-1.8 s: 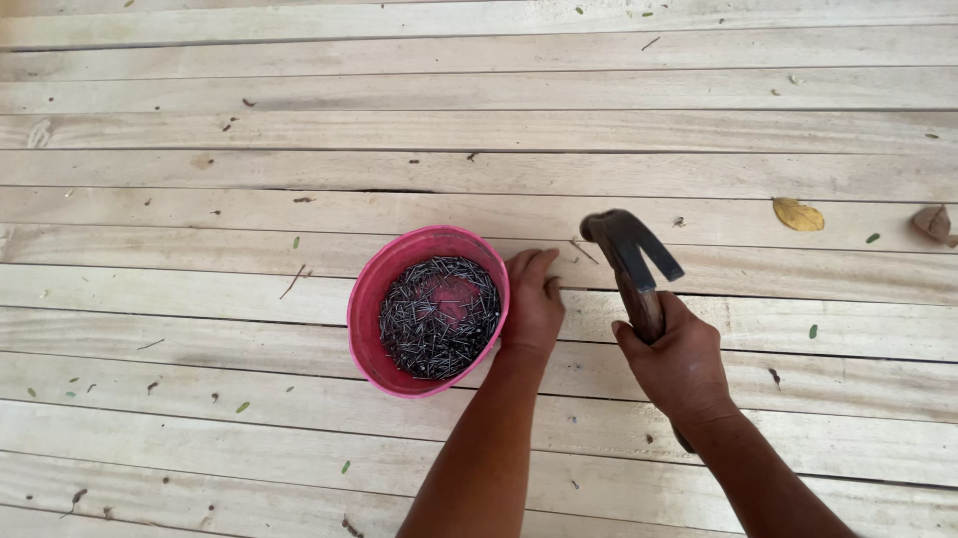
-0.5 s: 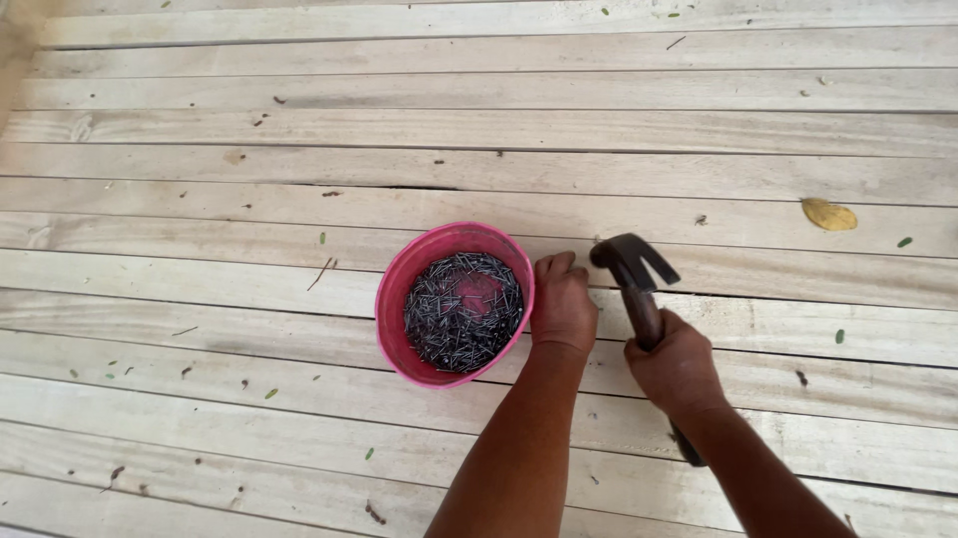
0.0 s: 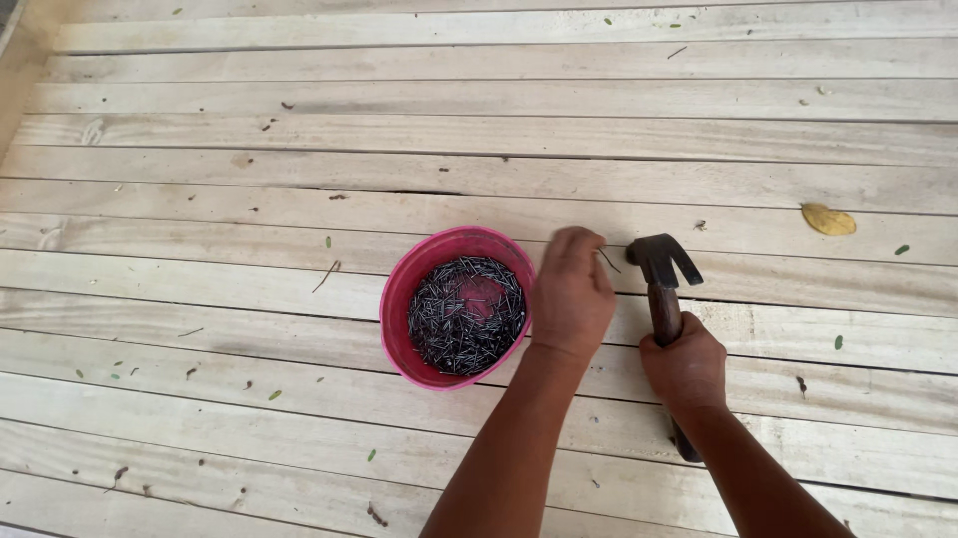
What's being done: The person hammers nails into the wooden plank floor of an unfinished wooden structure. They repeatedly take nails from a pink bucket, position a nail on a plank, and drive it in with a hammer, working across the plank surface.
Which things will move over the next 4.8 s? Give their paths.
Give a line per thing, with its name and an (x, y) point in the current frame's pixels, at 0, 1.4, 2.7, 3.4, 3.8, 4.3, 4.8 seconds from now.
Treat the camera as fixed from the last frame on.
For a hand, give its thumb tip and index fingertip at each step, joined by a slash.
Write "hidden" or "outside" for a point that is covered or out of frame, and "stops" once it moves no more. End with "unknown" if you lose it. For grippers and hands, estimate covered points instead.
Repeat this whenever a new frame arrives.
small steel nail: hidden hidden hidden (487, 232) (551, 209) (573, 225) (590, 230)
left hand: (591, 266)/(598, 249) (483, 252)/(486, 238) (490, 258)/(489, 253) (475, 230)/(482, 223) (547, 198)/(559, 189) (578, 225)/(575, 221) (592, 230)/(590, 227)

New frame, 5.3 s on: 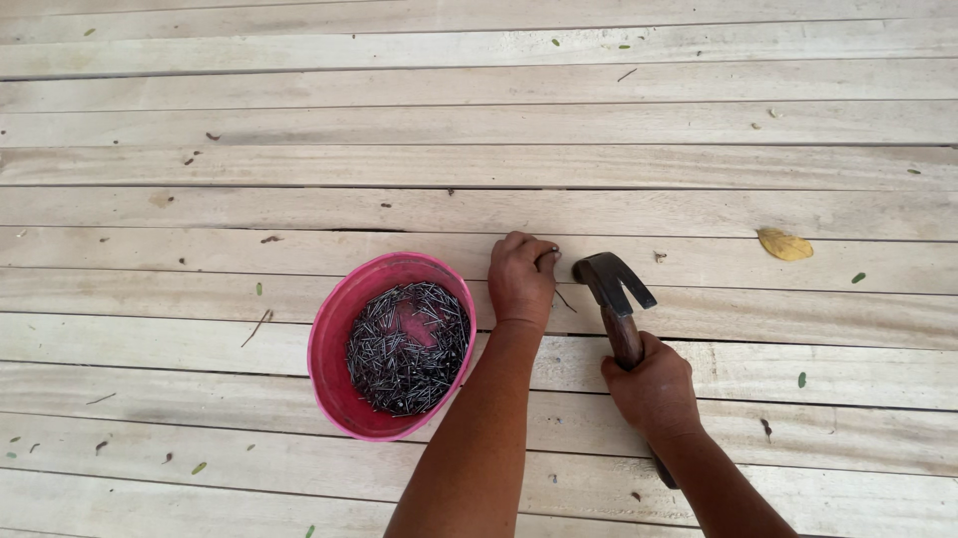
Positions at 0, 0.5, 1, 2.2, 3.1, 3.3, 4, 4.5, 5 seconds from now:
claw hammer with wooden handle: (618, 321) (621, 311) (606, 300) (602, 289) (613, 301) stops
left hand: (556, 253)/(553, 250) (558, 257)/(554, 252) (541, 260)/(544, 252) (534, 271)/(538, 268) (467, 238)/(469, 237) (464, 273)/(458, 268) (460, 292)/(458, 281) (450, 283)/(451, 274) (444, 282)/(443, 273)
right hand: (607, 362)/(619, 362) (600, 351)/(619, 356) (591, 339)/(611, 344) (591, 333)/(607, 334) (600, 342)/(612, 341) stops

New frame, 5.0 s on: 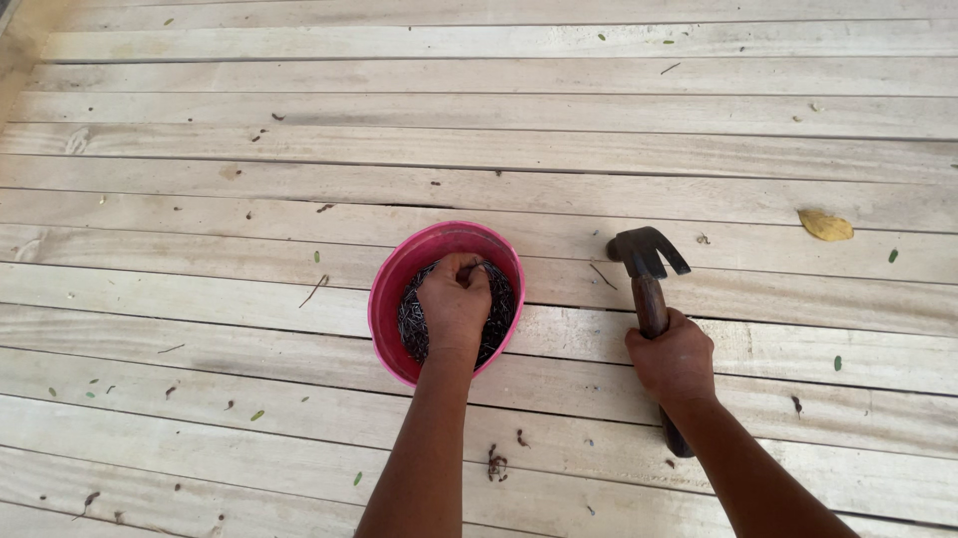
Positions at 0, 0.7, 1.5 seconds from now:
claw hammer with wooden handle: (647, 291) (660, 277) (662, 258)
small steel nail: (473, 267) (546, 182) (588, 225)
left hand: (480, 268)/(479, 260) (551, 183)/(551, 182) (587, 225)/(589, 222)
right hand: (632, 333)/(644, 333) (639, 313)/(657, 313) (641, 296)/(655, 303)

